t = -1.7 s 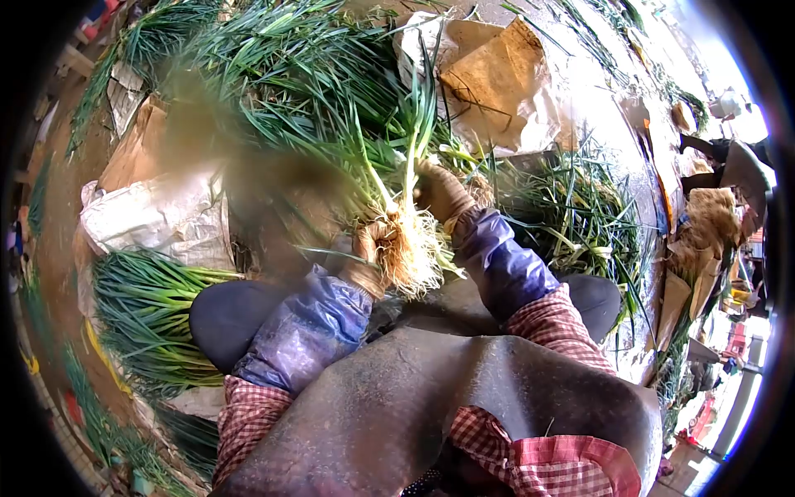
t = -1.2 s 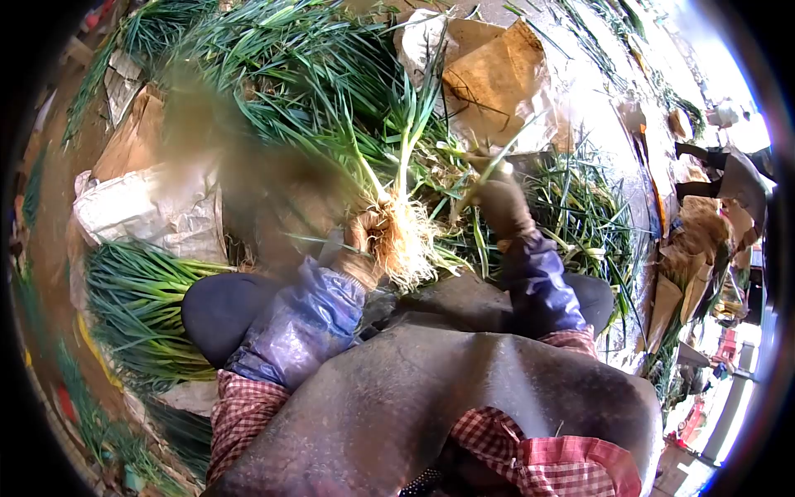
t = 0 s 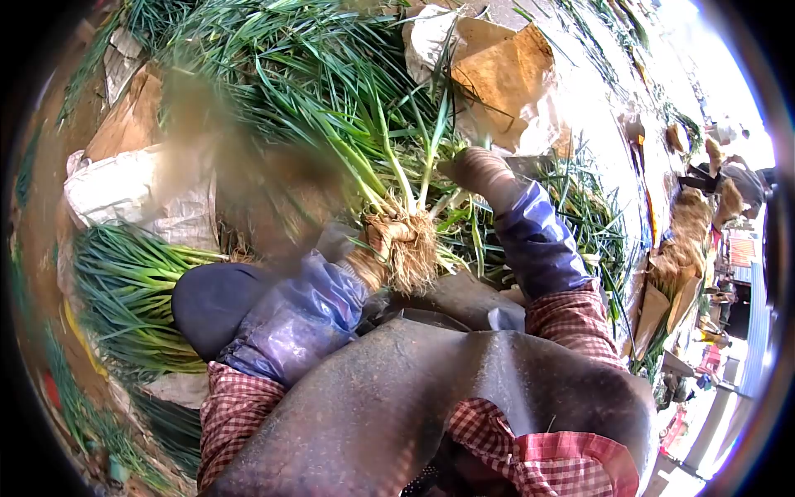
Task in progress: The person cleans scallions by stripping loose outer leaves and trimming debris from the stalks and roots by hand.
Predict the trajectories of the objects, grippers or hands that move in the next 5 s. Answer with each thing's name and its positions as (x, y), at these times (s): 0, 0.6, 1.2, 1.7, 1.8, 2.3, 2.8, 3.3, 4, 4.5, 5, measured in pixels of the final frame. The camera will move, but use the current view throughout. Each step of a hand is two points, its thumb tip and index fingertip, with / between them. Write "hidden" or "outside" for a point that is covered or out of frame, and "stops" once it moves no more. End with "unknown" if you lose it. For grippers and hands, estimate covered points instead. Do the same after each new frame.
bunch of scallions with pale roots: (390, 186) (400, 189) (401, 184) (415, 184) (394, 185) (302, 148) (341, 160) (339, 159) (387, 169) stops
small clump of green scallions: hidden hidden hidden hidden hidden (456, 153) (431, 156) (490, 93) (438, 149) stops
left hand: (411, 232)/(420, 213) (419, 235)/(417, 216) (418, 228)/(414, 213) (414, 234)/(421, 220) (408, 238)/(414, 228) (315, 196)/(336, 180) (359, 212)/(377, 189) (359, 209)/(382, 187) (407, 218)/(414, 203) stops
right hand: (441, 162)/(458, 170) (433, 147)/(451, 162) (515, 154)/(501, 152) (447, 199)/(437, 194) (410, 187)/(399, 180) (477, 216)/(471, 200) (423, 175)/(427, 160) (493, 131)/(495, 132) (442, 169)/(425, 168) (448, 163)/(443, 168) (432, 154)/(434, 177)

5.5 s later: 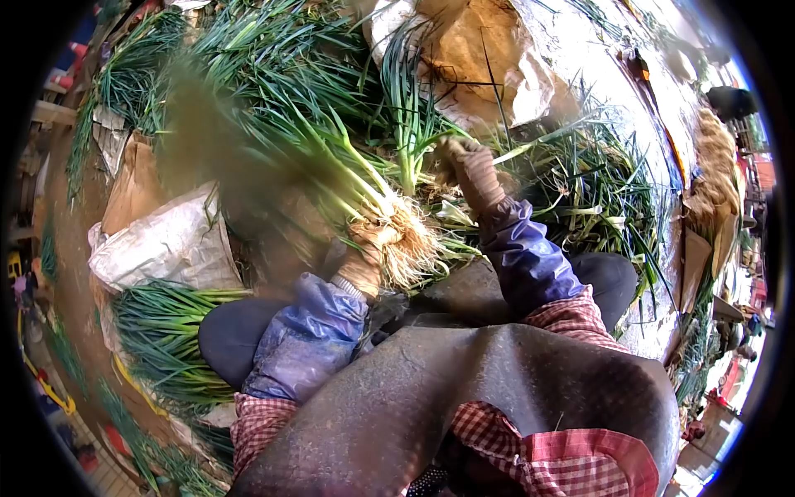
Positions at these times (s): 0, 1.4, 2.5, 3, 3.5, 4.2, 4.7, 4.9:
bunch of scallions with pale roots: (364, 189) (357, 186) (369, 175) (378, 178) (377, 179) (389, 183) stops
left hand: (391, 232)/(394, 211) (378, 220)/(384, 202) (372, 227)/(379, 214) (361, 220)/(383, 207) (359, 213)/(386, 205) stops
right hand: (439, 138)/(431, 145) (452, 160)/(436, 167) (393, 180)/(390, 173) (457, 150)/(442, 157) (418, 223)/(414, 220) (413, 134)/(401, 140) (425, 203)/(420, 193) (428, 235)/(428, 230)

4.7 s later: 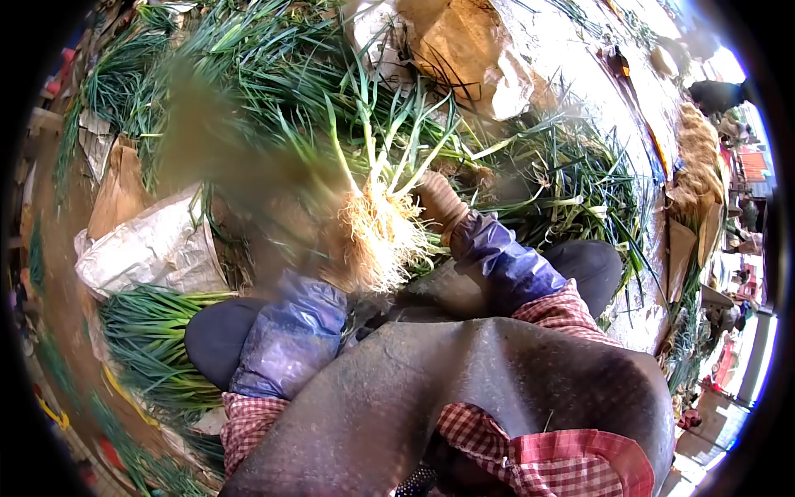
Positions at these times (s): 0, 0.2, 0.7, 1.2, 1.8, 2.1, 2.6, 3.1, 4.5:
bunch of scallions with pale roots: (370, 174) (370, 176) (372, 173) (364, 177) (362, 177) (362, 179) (350, 176) (351, 177) (283, 169)
scallion clump with muddy roots: hidden hidden hidden hidden hidden hidden hidden (403, 152) (379, 168)
left hand: (339, 209)/(371, 201) (336, 210)/(368, 203) (348, 210)/(376, 200) (351, 208)/(377, 200) (346, 211)/(369, 206) (344, 213)/(366, 207) (347, 213)/(369, 208) (345, 212)/(367, 207) (298, 226)/(320, 213)
right hand: (407, 196)/(401, 187) (410, 228)/(410, 224) (418, 161)/(385, 175) (448, 226)/(453, 221) (381, 175)/(367, 171) (381, 173)/(378, 179) (402, 249)/(392, 245) (375, 203)/(365, 203) (408, 191)/(416, 182)

